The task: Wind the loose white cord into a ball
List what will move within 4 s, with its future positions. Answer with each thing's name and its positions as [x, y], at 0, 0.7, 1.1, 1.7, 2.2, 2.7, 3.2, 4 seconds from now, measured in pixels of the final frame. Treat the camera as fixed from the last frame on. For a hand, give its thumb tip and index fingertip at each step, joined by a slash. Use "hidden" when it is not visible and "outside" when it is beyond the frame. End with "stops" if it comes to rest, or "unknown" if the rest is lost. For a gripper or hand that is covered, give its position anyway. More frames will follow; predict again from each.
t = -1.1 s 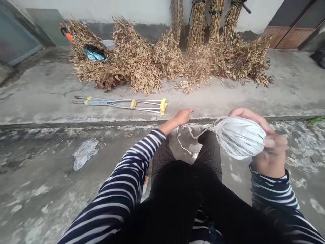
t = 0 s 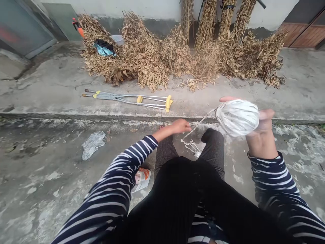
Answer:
ball of white cord: [238, 118] [216, 130] [209, 131] [217, 125] [209, 130] [203, 131] [205, 125] [208, 97]
left hand: [195, 125]/[190, 125] [194, 117]/[194, 121] [195, 108]/[196, 112] [195, 124]/[197, 119] [195, 115]/[195, 118] [193, 119]/[195, 120] [202, 125]/[199, 124] [203, 104]/[204, 102]
right hand: [242, 114]/[219, 102] [221, 128]/[208, 119] [214, 132]/[207, 122] [223, 123]/[210, 116] [215, 131]/[203, 119] [206, 140]/[199, 117] [207, 134]/[201, 116] [212, 96]/[211, 95]

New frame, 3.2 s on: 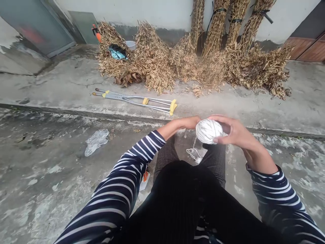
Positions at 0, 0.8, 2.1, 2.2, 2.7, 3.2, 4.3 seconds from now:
ball of white cord: [209, 131] [214, 104] [282, 42] [269, 52] [217, 87] [216, 112] [246, 117]
left hand: [205, 131]/[203, 130] [208, 111]/[209, 109] [175, 105]/[175, 107] [178, 107]/[180, 107] [215, 99]/[212, 95] [203, 111]/[204, 111] [190, 118]/[192, 114]
right hand: [211, 141]/[206, 122] [219, 104]/[217, 102] [304, 30]/[299, 23] [291, 39]/[285, 34] [220, 82]/[219, 78] [222, 109]/[216, 100] [255, 116]/[246, 105]

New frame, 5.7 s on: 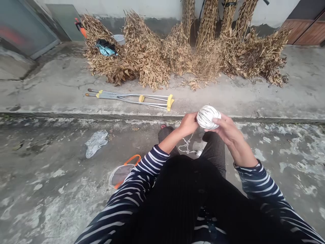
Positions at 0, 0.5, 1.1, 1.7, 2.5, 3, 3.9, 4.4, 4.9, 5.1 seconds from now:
ball of white cord: [209, 117] [206, 100] [213, 86] [209, 88] [209, 73] outside [206, 46] [203, 61] [199, 67] [200, 67]
left hand: [199, 123]/[203, 122] [196, 106]/[198, 108] [199, 106]/[201, 98] [203, 107]/[200, 109] [200, 98]/[199, 100] unknown
right hand: [209, 119]/[208, 112] [206, 103]/[204, 94] [214, 84]/[211, 81] [209, 87]/[209, 85] [207, 76]/[207, 64] [270, 1]/outside [205, 45]/[207, 43] [202, 58]/[200, 56] [200, 62]/[194, 60] [200, 63]/[192, 59]

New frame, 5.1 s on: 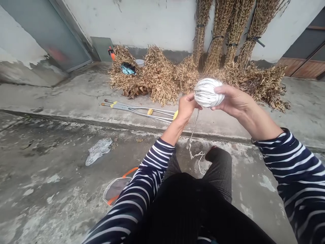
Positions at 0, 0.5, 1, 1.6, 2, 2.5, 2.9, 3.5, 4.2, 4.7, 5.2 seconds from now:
ball of white cord: [209, 93] [211, 97] [210, 102] [210, 103] [213, 100] [211, 90] [210, 91] [209, 91] [211, 96] [206, 117] [203, 138]
left hand: [202, 97]/[204, 97] [209, 112]/[207, 114] [209, 125]/[204, 129] [203, 132]/[203, 136] [201, 131]/[200, 133] [204, 115]/[202, 109] [207, 101]/[205, 102] [209, 106]/[207, 105] [205, 119]/[204, 121] [200, 120]/[198, 123] [193, 115]/[193, 118]
right hand: [210, 91]/[203, 87] [210, 98]/[210, 95] [206, 104]/[207, 96] [204, 112]/[208, 94] [205, 110]/[210, 91] [203, 101]/[208, 79] [206, 98]/[207, 81] [207, 94]/[206, 85] [204, 104]/[208, 89] [209, 122]/[200, 111] [208, 142]/[198, 131]

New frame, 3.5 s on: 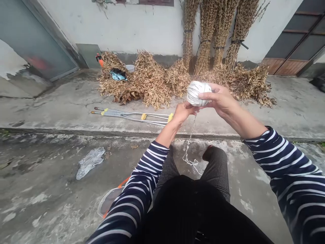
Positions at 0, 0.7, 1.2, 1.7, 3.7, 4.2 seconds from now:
ball of white cord: [199, 94] [201, 98] [199, 118] [197, 139] [242, 111] [211, 124]
left hand: [200, 108]/[198, 106] [198, 120]/[196, 122] [192, 121]/[191, 125] [186, 117]/[186, 120] unknown
right hand: [196, 96]/[195, 87] [195, 106]/[197, 91] [202, 122]/[192, 113] [201, 143]/[192, 132] [253, 105]/[236, 93] [213, 117]/[205, 117]

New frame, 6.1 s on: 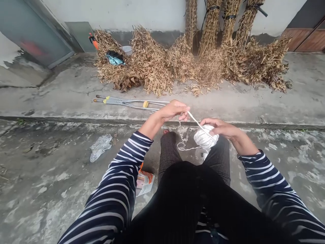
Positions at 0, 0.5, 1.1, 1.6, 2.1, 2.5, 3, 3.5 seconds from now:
ball of white cord: [206, 137] [206, 129] [206, 136] [211, 132] [209, 119] [203, 101] [202, 82] [190, 86]
left hand: [193, 110]/[184, 119] [200, 122]/[202, 119] [197, 119]/[193, 123] [193, 123]/[191, 126] [202, 126]/[203, 125] [206, 114]/[206, 90] [200, 72]/[204, 74] [185, 72]/[195, 72]
right hand: [208, 135]/[201, 128] [207, 125]/[203, 122] [206, 134]/[201, 127] [215, 127]/[204, 122] [212, 112]/[209, 115] [204, 91]/[200, 97] [203, 94]/[203, 97] [198, 103]/[203, 104]

